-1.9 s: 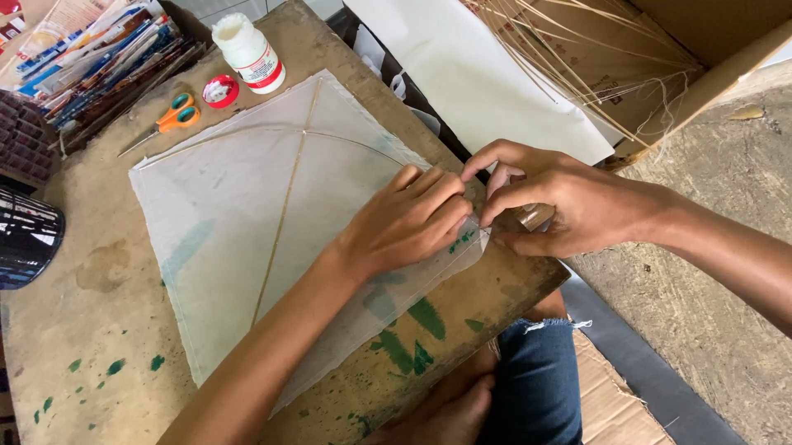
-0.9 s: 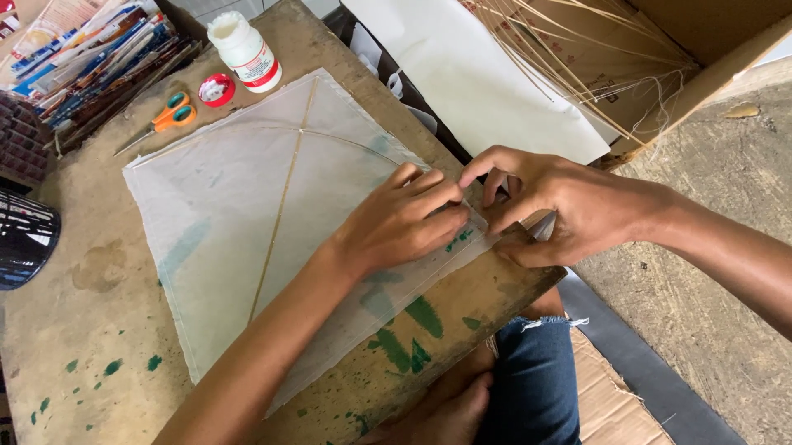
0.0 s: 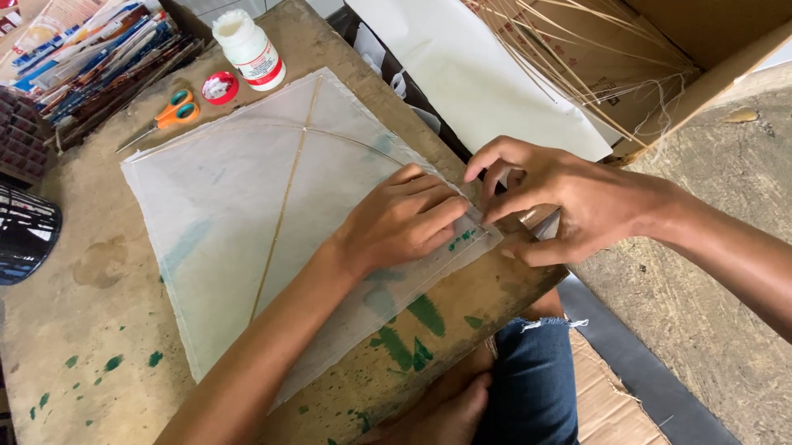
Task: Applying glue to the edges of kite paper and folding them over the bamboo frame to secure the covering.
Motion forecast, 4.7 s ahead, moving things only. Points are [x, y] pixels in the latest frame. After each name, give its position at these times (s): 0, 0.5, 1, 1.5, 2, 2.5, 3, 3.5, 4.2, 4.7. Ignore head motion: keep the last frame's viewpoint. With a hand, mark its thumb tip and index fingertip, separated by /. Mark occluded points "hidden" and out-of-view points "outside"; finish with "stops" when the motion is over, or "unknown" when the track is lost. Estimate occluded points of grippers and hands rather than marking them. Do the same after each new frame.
left hand: [445, 201]/[451, 214] [460, 203]/[452, 215] [462, 206]/[457, 217] [439, 219]/[460, 215] [443, 225]/[458, 217] [443, 229]/[456, 219] [440, 224]/[467, 208] [425, 214]/[452, 205] [249, 77]/[208, 53] [263, 52]/[201, 30]
right hand: [518, 257]/[486, 237] [518, 256]/[485, 241] [521, 265]/[516, 255] [519, 256]/[479, 236] [520, 269]/[524, 259] [521, 267]/[501, 254] [532, 263]/[505, 250] [525, 247]/[504, 235] [344, 72]/[319, 45] [265, 46]/[240, 6]

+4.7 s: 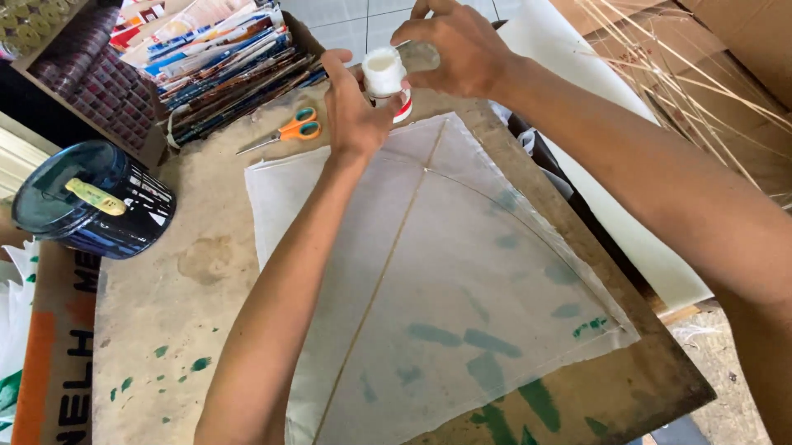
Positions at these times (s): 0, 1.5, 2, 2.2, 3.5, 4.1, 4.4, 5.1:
white diamond kite with bamboo frame: [415, 272] [415, 272] [415, 272] [415, 272] [415, 272] [415, 272] [415, 272] [420, 289]
left hand: [404, 90]/[354, 61] [479, 208]/[496, 189] [569, 301]/[587, 300] [579, 314]/[609, 309] [575, 317]/[610, 315] [575, 316]/[609, 314] [556, 293]/[580, 293] [442, 190]/[450, 180]
right hand: [406, 84]/[394, 45] [512, 153]/[490, 135] [651, 315]/[613, 299] [671, 333]/[631, 323] [675, 351]/[632, 335] [673, 337]/[638, 317] [660, 327]/[634, 305] [644, 266]/[609, 238]

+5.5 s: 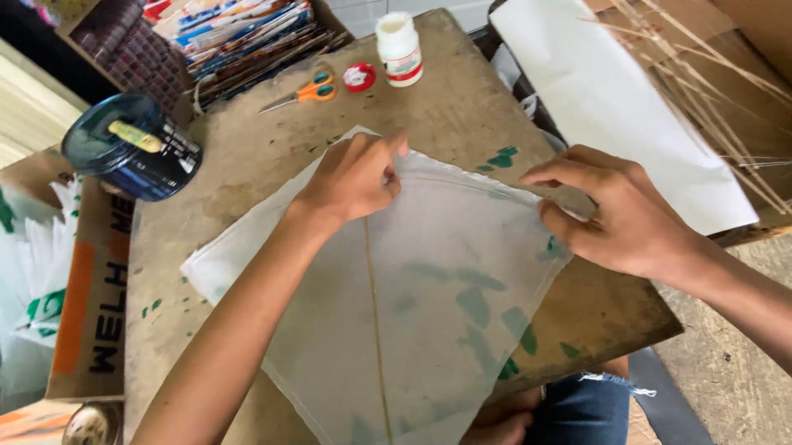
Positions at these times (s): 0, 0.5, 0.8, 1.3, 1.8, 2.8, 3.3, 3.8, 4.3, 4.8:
white diamond kite with bamboo frame: [375, 284] [332, 325] [322, 321] [325, 320] [329, 315] [327, 313] stops
left hand: [381, 179]/[396, 158] [324, 212]/[323, 196] [399, 184]/[408, 180] [423, 186]/[429, 186] [426, 190]/[429, 190] [433, 195]/[437, 194] [434, 194]/[438, 196] [435, 197]/[435, 199] stops
right hand: [546, 208]/[523, 181] [434, 186]/[421, 172] [448, 183]/[440, 176] [468, 192]/[452, 184] [469, 207]/[448, 182] [476, 200]/[457, 185] [483, 195]/[467, 183] [489, 196]/[464, 184] [486, 195]/[461, 185] [483, 194]/[460, 189]

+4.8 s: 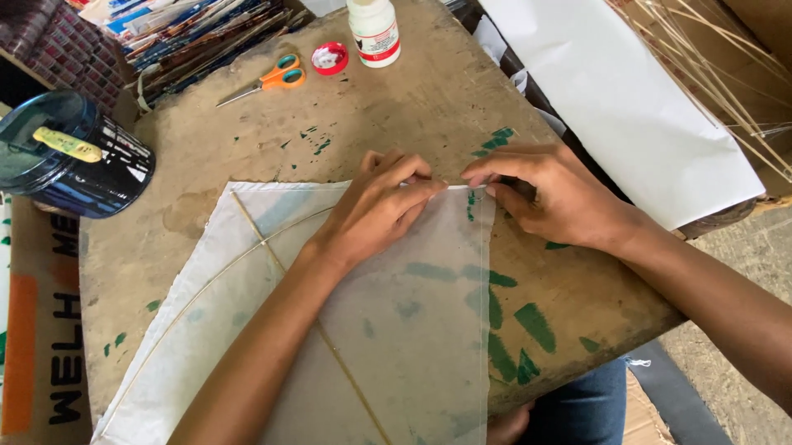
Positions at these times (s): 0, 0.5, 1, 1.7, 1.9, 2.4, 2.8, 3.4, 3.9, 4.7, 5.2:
left hand: [427, 192]/[434, 197] [424, 192]/[439, 198] [424, 194]/[439, 200] [416, 196]/[442, 202] [418, 197]/[440, 202] [418, 196]/[443, 202] [421, 195]/[442, 203] [418, 195]/[440, 202] [420, 197]/[439, 205] [425, 195]/[440, 197] [395, 204]/[423, 180]
right hand: [488, 185]/[463, 182] [487, 186]/[457, 185] [490, 188]/[457, 183] [518, 189]/[458, 175] [519, 190]/[459, 173] [510, 193]/[441, 167] [513, 194]/[449, 156] [525, 192]/[473, 148] [519, 194]/[452, 160] [504, 185]/[469, 146] [463, 209]/[464, 171]

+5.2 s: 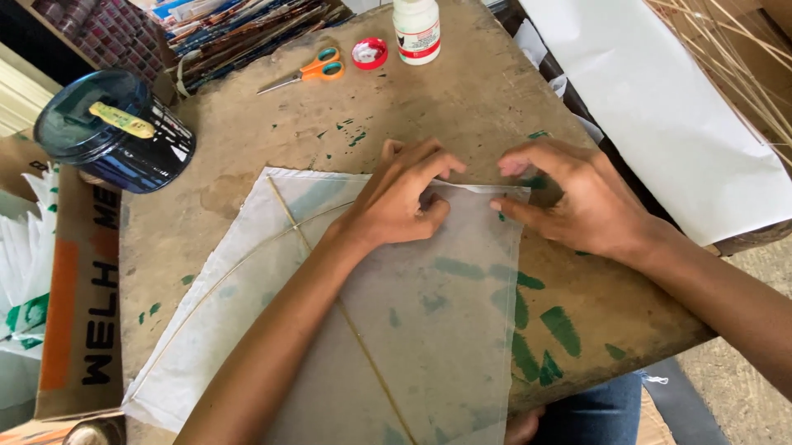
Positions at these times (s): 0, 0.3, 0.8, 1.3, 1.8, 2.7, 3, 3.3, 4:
left hand: [428, 199]/[458, 178] [422, 199]/[435, 181] [376, 190]/[383, 178] [369, 192]/[379, 178] [371, 189]/[372, 182] [372, 185]/[367, 190] [371, 178]/[369, 187] [372, 185]/[369, 193] [371, 194]/[368, 199]
right hand: [497, 208]/[501, 171] [474, 212]/[460, 180] [448, 193]/[437, 172] [441, 188]/[430, 170] [443, 190]/[434, 173] [449, 184]/[439, 176] [449, 180]/[440, 175] [447, 186]/[435, 185] [446, 193]/[435, 191]

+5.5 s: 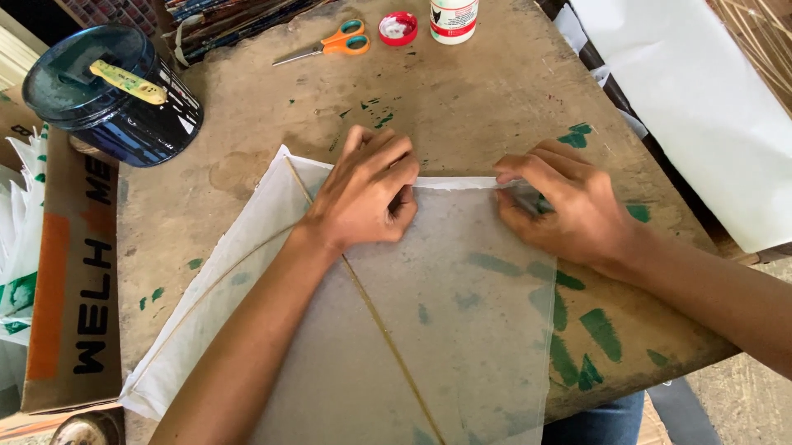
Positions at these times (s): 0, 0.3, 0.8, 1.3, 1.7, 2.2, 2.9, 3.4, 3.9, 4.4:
right hand: [501, 182]/[494, 178] [500, 182]/[495, 180] [493, 188]/[488, 173] [490, 185]/[475, 178] [494, 183]/[481, 176] [508, 189]/[472, 176] [533, 187]/[470, 179] [538, 189]/[482, 180] [523, 188]/[464, 175] [480, 191]/[414, 176]

